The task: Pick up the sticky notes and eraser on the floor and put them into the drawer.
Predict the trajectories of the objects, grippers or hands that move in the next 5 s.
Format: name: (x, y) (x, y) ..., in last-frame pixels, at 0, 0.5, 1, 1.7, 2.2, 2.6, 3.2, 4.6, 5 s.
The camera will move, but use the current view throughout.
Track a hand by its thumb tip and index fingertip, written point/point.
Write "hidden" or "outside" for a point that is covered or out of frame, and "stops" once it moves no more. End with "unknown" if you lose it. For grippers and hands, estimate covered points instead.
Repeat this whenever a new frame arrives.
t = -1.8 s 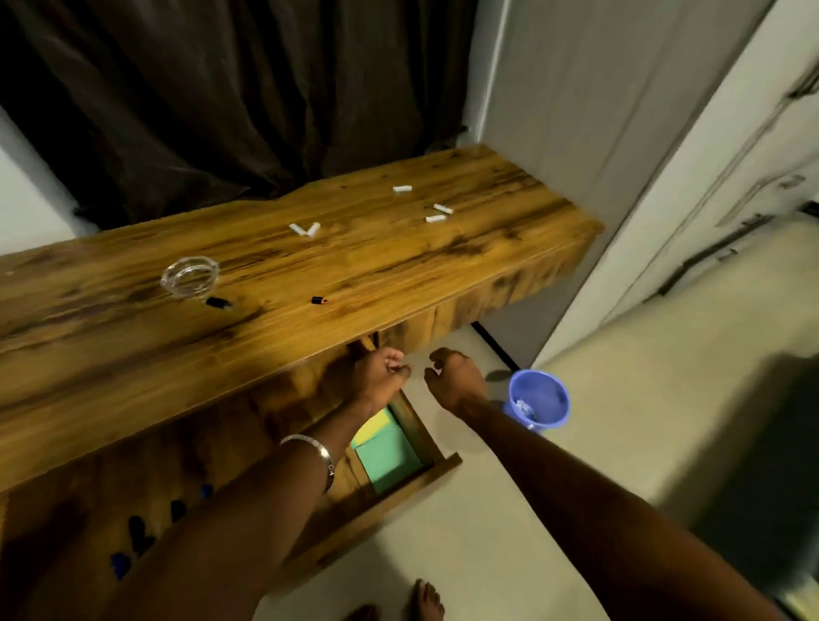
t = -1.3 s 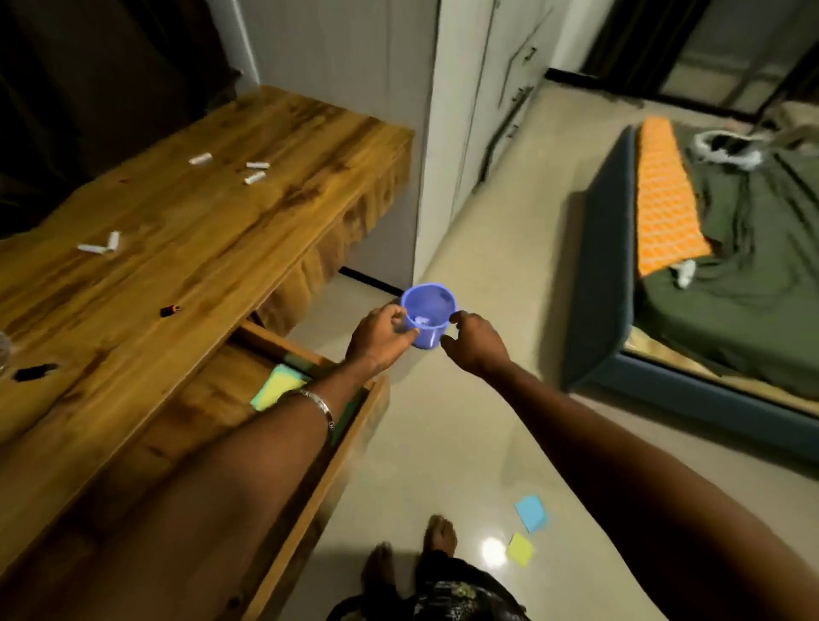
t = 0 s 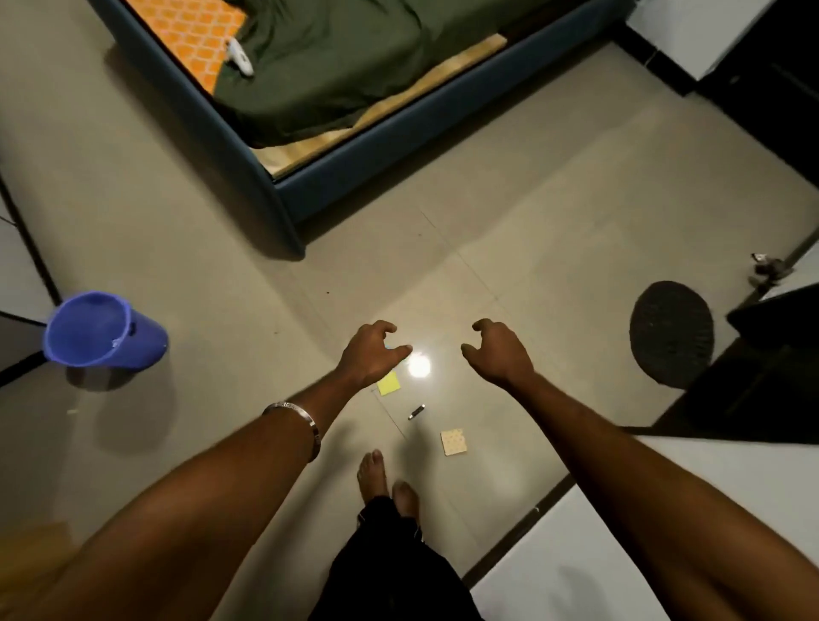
patterned beige sticky note pad: (454, 442) (454, 442) (454, 442) (453, 439) (445, 441) (421, 426) (396, 401) (386, 383) (373, 363)
left hand: (411, 347)/(395, 332) (443, 368)/(432, 357) (441, 414)/(431, 404) (449, 438)/(443, 433) (438, 439)/(438, 438) (412, 427)/(412, 423) (388, 402)/(385, 397) (378, 382)/(376, 381) (364, 363)/(361, 359)
right hand: (466, 345)/(479, 325) (477, 376)/(485, 364) (471, 421)/(478, 413) (458, 441)/(464, 436) (455, 438)/(454, 436) (429, 422)/(430, 421) (404, 398)/(405, 395) (392, 378)/(394, 378) (382, 363)/(383, 359)

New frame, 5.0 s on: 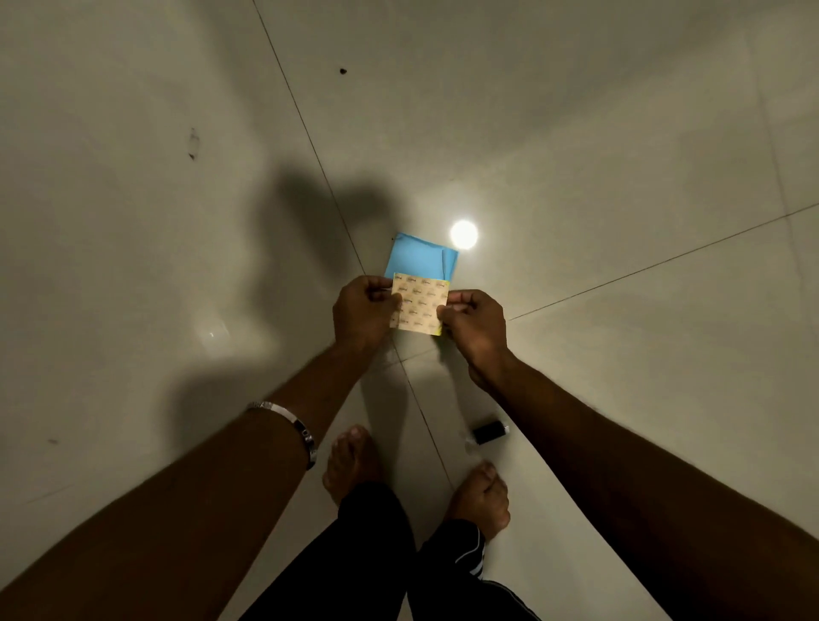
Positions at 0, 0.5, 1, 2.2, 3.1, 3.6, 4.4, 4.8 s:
patterned beige sticky note pad: (418, 303) (411, 274) (410, 307) (428, 431) (391, 445) (284, 573) hidden hidden
blue sticky note pad: (421, 260) (426, 254) (422, 281) (441, 401) (410, 395) (318, 452) hidden hidden
black eraser-like block with clear ends: (489, 431) (489, 431) (489, 431) (488, 430) (469, 409) (448, 433) hidden hidden
left hand: (396, 298)/(391, 286) (388, 279)/(388, 264) (396, 306)/(389, 294) (419, 434)/(409, 411) (377, 449)/(367, 423) (270, 581)/(265, 526) unknown
right hand: (439, 310)/(446, 299) (440, 286)/(456, 267) (435, 312)/(446, 299) (489, 428)/(514, 437) (475, 428)/(480, 410) (473, 484)/(462, 440) unknown

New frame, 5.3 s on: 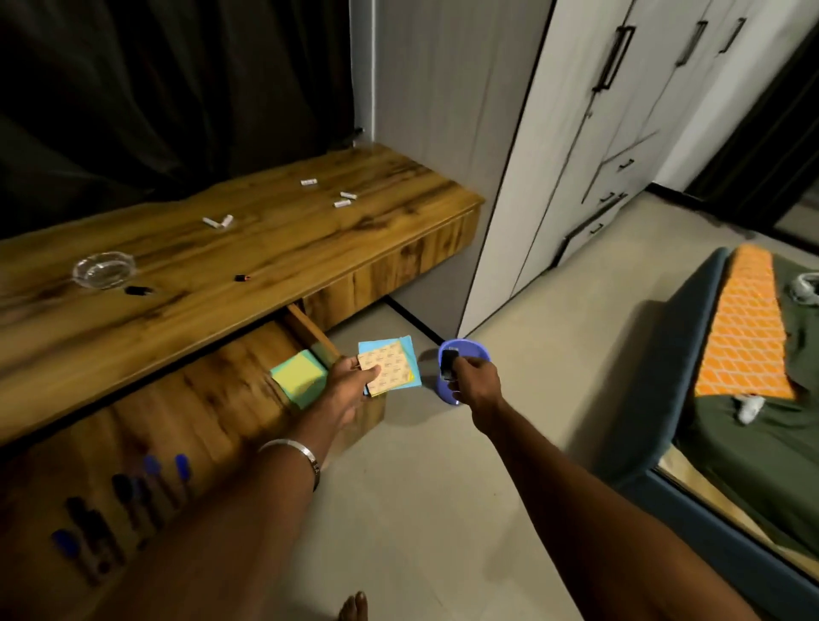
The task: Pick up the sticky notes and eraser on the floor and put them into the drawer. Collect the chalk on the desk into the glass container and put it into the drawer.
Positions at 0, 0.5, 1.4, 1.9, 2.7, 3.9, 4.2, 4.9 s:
patterned beige sticky note pad: (385, 368) (299, 367) (252, 414) (271, 441) (284, 442) (294, 441) stops
blue sticky note pad: (395, 353) (304, 349) (252, 392) (268, 418) (277, 419) stops
black eraser-like block with clear ends: (449, 366) (351, 339) (270, 331) (267, 330) (267, 340) (241, 330) (202, 315) (110, 269)
left hand: (380, 374)/(379, 365) (286, 366)/(282, 359) (242, 410)/(240, 402) (259, 434)/(246, 434) (261, 434)/(243, 434) (228, 347)/(235, 347) (195, 322)/(199, 326) (107, 277)/(108, 278)
right hand: (457, 363)/(447, 371) (361, 340)/(349, 342) (277, 332)/(271, 333) (273, 331)/(267, 330) (273, 339)/(266, 335) (247, 327)/(239, 325) (208, 314)/(201, 314) (116, 272)/(117, 264)

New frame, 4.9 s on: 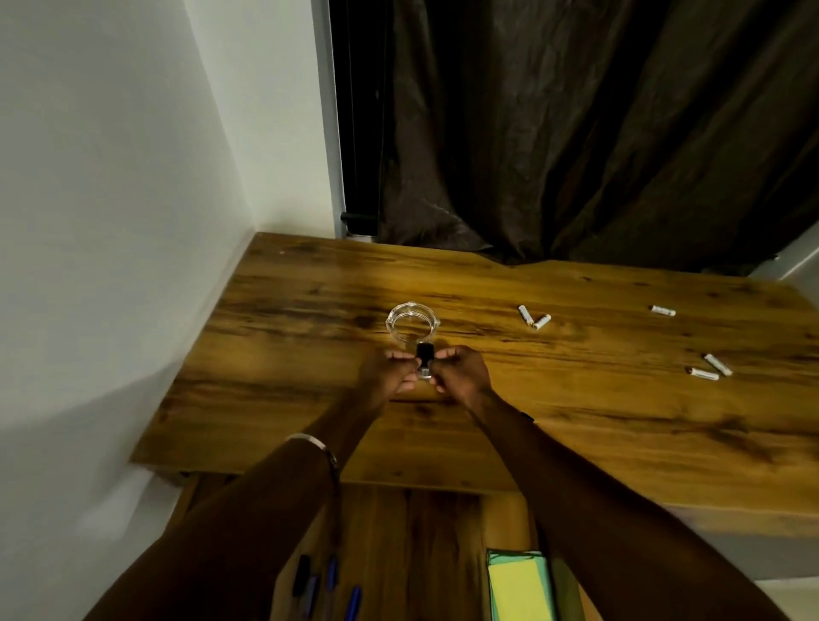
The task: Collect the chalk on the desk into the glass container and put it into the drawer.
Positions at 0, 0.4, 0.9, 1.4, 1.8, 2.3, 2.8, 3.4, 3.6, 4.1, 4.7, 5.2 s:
black eraser-like block with clear ends: (425, 357) (411, 323) stops
black USB-like stick with silver tip: (426, 367) (426, 367) (426, 367) (426, 367) (416, 370) (435, 391) (442, 397) (422, 352) (416, 333) (413, 318) (413, 322) hidden
small black adapter with orange tip: (527, 418) (527, 418) (527, 418) (527, 418) (527, 418) (512, 408) (497, 398) (432, 334) (421, 318) (420, 323) stops
left hand: (417, 363)/(416, 361) (403, 325)/(402, 325) (399, 323)/(397, 328) (395, 332)/(401, 338) (407, 359)/(412, 366) (434, 378)/(438, 380) (442, 386)/(448, 384) (420, 342)/(422, 337) (416, 321)/(420, 320) (415, 317)/(407, 316) (416, 327)/(409, 316) (480, 367)/(472, 357)
right hand: (428, 366)/(434, 360) (410, 328)/(416, 320) (412, 330)/(409, 326) (431, 345)/(430, 343) (413, 374)/(421, 375) (496, 397)/(504, 380) (499, 399)/(504, 389) (426, 336)/(428, 331) (421, 319)/(418, 314) (423, 323)/(417, 313) (439, 334)/(431, 330) (502, 386)/(505, 374)

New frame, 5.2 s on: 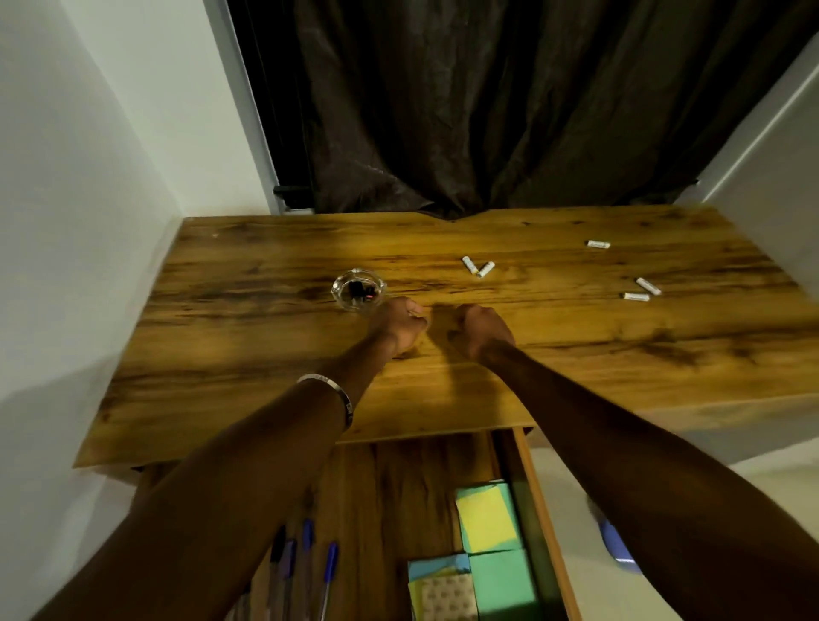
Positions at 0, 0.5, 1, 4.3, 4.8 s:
white chalk-like stick: (598, 245) (598, 245) (598, 245) (581, 245) (453, 276)
white chalk-like stick: (649, 286) (649, 286) (649, 286) (541, 284) (467, 282)
white chalk-like stick: (636, 297) (636, 297) (636, 297) (541, 289) (466, 288)
left hand: (427, 319)/(420, 311) (527, 356)/(515, 346) (618, 362)/(602, 351) (537, 269)/(547, 269) (453, 272)/(466, 271)
right hand: (450, 334)/(453, 322) (580, 365)/(581, 351) (697, 372)/(693, 363) (586, 246)/(588, 252) (463, 279)/(456, 273)

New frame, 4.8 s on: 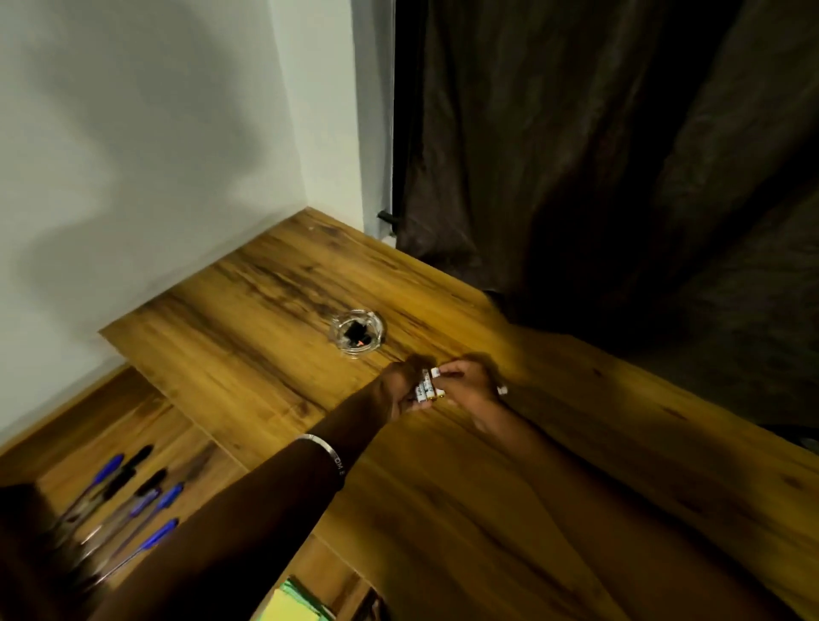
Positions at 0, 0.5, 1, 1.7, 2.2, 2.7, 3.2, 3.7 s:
white chalk-like stick: (502, 389) (502, 389) (502, 389) (502, 389) (502, 389) (502, 389) (477, 400) (421, 381)
white chalk-like stick: (436, 373) (367, 317) (363, 315) (366, 333) stops
white chalk-like stick: (429, 387) (361, 334) hidden hidden hidden (352, 322) stops
white chalk-like stick: (420, 392) (354, 336) hidden hidden hidden (344, 327) stops
left hand: (425, 368)/(434, 375) (358, 324)/(361, 321) (351, 315)/(349, 314) (345, 315)/(348, 314) (359, 310)/(357, 306) (452, 360)/(459, 360) (456, 375)/(463, 387) (428, 369)/(436, 376)
right hand: (434, 381)/(438, 372) (364, 327)/(371, 321) (360, 322)/(365, 317) (377, 322)/(374, 322) (431, 335)/(424, 335) (497, 372)/(500, 366) (489, 408)/(487, 401) (477, 374)/(503, 367)

